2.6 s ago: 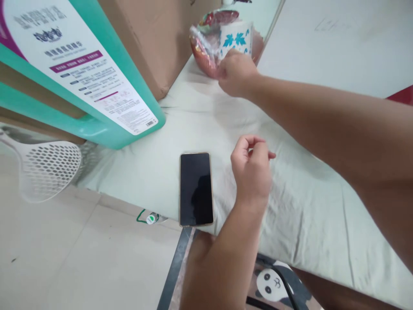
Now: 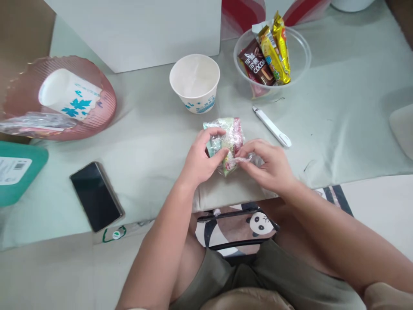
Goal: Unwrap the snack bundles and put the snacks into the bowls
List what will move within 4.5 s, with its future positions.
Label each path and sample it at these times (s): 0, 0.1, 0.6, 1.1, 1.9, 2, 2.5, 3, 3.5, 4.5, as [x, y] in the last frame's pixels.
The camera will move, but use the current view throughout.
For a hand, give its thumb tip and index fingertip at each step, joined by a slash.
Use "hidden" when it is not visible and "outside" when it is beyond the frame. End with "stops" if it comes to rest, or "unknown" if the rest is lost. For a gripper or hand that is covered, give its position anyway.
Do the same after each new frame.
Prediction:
bundle of snack packets (mint green and red): [225, 145] [227, 146] [229, 145] [225, 143] [229, 139] [227, 138] [210, 133] [192, 124] [188, 127] [224, 141]
clear plastic wrap: [227, 145] [228, 146] [229, 143] [225, 142] [227, 137] [226, 137] [210, 129] [191, 122] [185, 124] [224, 141]
white utility knife: [272, 127] [272, 127] [272, 127] [271, 125] [248, 158] [246, 158] [230, 167] [224, 170] [258, 130] [270, 124]
left hand: [228, 149]/[227, 136] [229, 151]/[229, 137] [233, 158]/[231, 139] [223, 147]/[223, 141] [227, 140]/[225, 145] [225, 139]/[224, 145] [210, 133]/[207, 140] [186, 123]/[183, 130] [177, 120]/[173, 130] [218, 143]/[215, 138]
right hand: [236, 160]/[239, 162] [236, 156]/[238, 159] [229, 149]/[240, 139] [271, 133]/[271, 122] [242, 159]/[239, 162] [240, 159]/[238, 164] [225, 172]/[227, 181] [221, 179]/[226, 191] [257, 141]/[255, 146] [234, 173]/[228, 165]

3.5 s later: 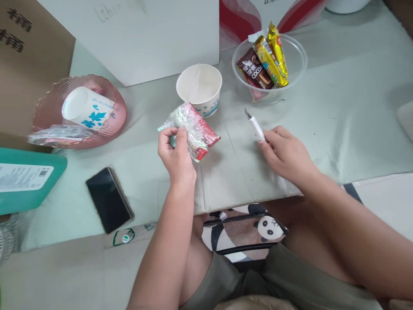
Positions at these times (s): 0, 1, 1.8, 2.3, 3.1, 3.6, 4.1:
bundle of snack packets (mint green and red): [192, 131] [224, 143] [238, 165] [241, 165] [241, 159] [239, 163] [227, 153]
clear plastic wrap: [189, 128] [225, 143] [238, 170] [240, 169] [239, 161] [234, 160] [207, 140]
white utility knife: [259, 132] [275, 133] stops
left hand: [182, 125]/[178, 135] [221, 146]/[217, 141] [239, 160]/[231, 134] [240, 167]/[236, 134] [245, 160]/[230, 155] [218, 138]/[214, 145] [179, 124]/[203, 128]
right hand: [259, 142]/[257, 147] [237, 174]/[231, 166] [256, 147]/[251, 151] [269, 129]/[266, 136] [265, 129]/[270, 114] [248, 155]/[241, 150] [237, 154]/[237, 138]

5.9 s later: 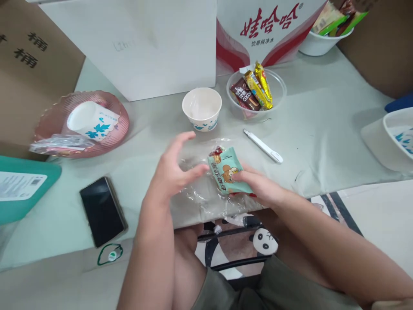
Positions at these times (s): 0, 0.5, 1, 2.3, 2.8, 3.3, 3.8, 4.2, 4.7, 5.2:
bundle of snack packets (mint green and red): [230, 171] [227, 181] [227, 171] [282, 64] [245, 89] [247, 93] stops
clear plastic wrap: [203, 178] [197, 175] [181, 170] [200, 166] [198, 164] [204, 157] [204, 157] [213, 164] [215, 162] [230, 150]
left hand: [203, 161]/[191, 139] [186, 141]/[188, 153] [165, 133]/[168, 149] [175, 142]/[172, 150] [172, 143]/[170, 151] [171, 143]/[169, 150] [170, 143]/[169, 150] [178, 136]/[186, 149] [161, 141]/[166, 148] [190, 151]/[200, 150]
right hand: [228, 177]/[219, 166] [233, 184]/[214, 180] [236, 173]/[216, 167] [265, 88]/[275, 49] [246, 96]/[254, 81] [249, 104]/[254, 87] [281, 102]/[293, 92] [228, 150]/[232, 153] [250, 143]/[249, 147] [269, 127]/[270, 129]

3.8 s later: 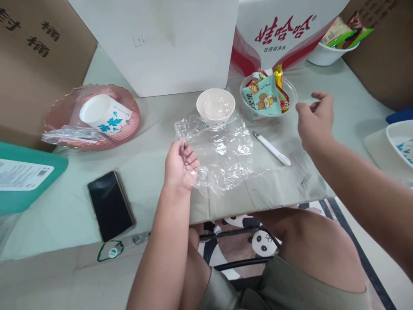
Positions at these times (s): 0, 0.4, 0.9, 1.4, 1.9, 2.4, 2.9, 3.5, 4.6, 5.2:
clear plastic wrap: [217, 155] [227, 162] [228, 161] [245, 150] [246, 144] [239, 154] [238, 193] [230, 181] [227, 169] [228, 160]
left hand: [184, 140]/[185, 146] [194, 133]/[201, 147] [177, 137]/[182, 144] [209, 148]/[214, 149] [218, 162]/[212, 163] [223, 186]/[218, 185] [211, 134]/[225, 164] [204, 151]/[201, 156] [176, 132]/[174, 134] [190, 145]/[185, 138]
right hand: [294, 107]/[305, 98] [243, 150]/[244, 153] [264, 144]/[261, 148] [285, 130]/[283, 132] [290, 127]/[288, 130] [288, 128]/[287, 129] [266, 155]/[255, 156] [257, 151]/[248, 148] [267, 151]/[281, 127] [267, 154]/[269, 142]

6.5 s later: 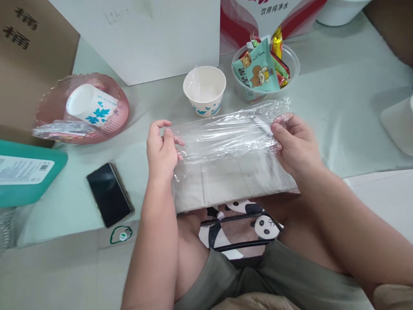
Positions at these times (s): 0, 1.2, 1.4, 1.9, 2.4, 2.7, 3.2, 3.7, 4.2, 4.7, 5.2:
clear plastic wrap: [227, 139] [227, 154] [226, 152] [234, 147] [230, 148] [240, 158] [232, 149] [233, 155] [229, 163] [232, 159] [231, 156]
left hand: [174, 126]/[171, 125] [212, 130]/[207, 134] [211, 128]/[204, 127] [222, 155]/[218, 135] [214, 149]/[215, 150] [231, 162]/[227, 150] [226, 150]/[222, 142] [212, 141]/[213, 147] [217, 154]/[221, 130] [232, 166]/[237, 147] [231, 157]/[231, 145]
right hand: [267, 124]/[276, 127] [243, 142]/[243, 121] [243, 141]/[253, 115] [247, 143]/[245, 130] [246, 144]/[248, 143] [257, 140]/[260, 140] [240, 148]/[237, 146] [252, 139]/[248, 153] [230, 180]/[230, 175] [231, 169]/[228, 168] [233, 157]/[233, 145]

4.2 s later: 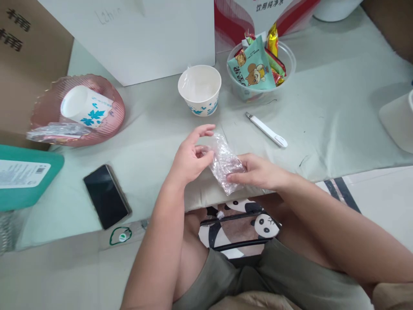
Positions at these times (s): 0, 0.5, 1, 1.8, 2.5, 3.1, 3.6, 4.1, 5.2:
clear plastic wrap: [225, 164] [228, 159] [227, 156] [205, 142] [200, 90] [199, 95] stops
left hand: [213, 154]/[217, 130] [229, 166]/[233, 147] [227, 158]/[227, 145] [204, 140]/[193, 129] [192, 92]/[196, 82] [194, 74]/[197, 69] [174, 99]/[179, 93] [195, 120]/[184, 98] [209, 112]/[197, 90]
right hand: [226, 180]/[227, 176] [227, 169]/[224, 168] [229, 157]/[229, 145] [232, 137]/[231, 135] [220, 142]/[220, 138] [224, 137]/[222, 136] [215, 145]/[215, 141] [220, 138]/[221, 132] [276, 89]/[272, 76]

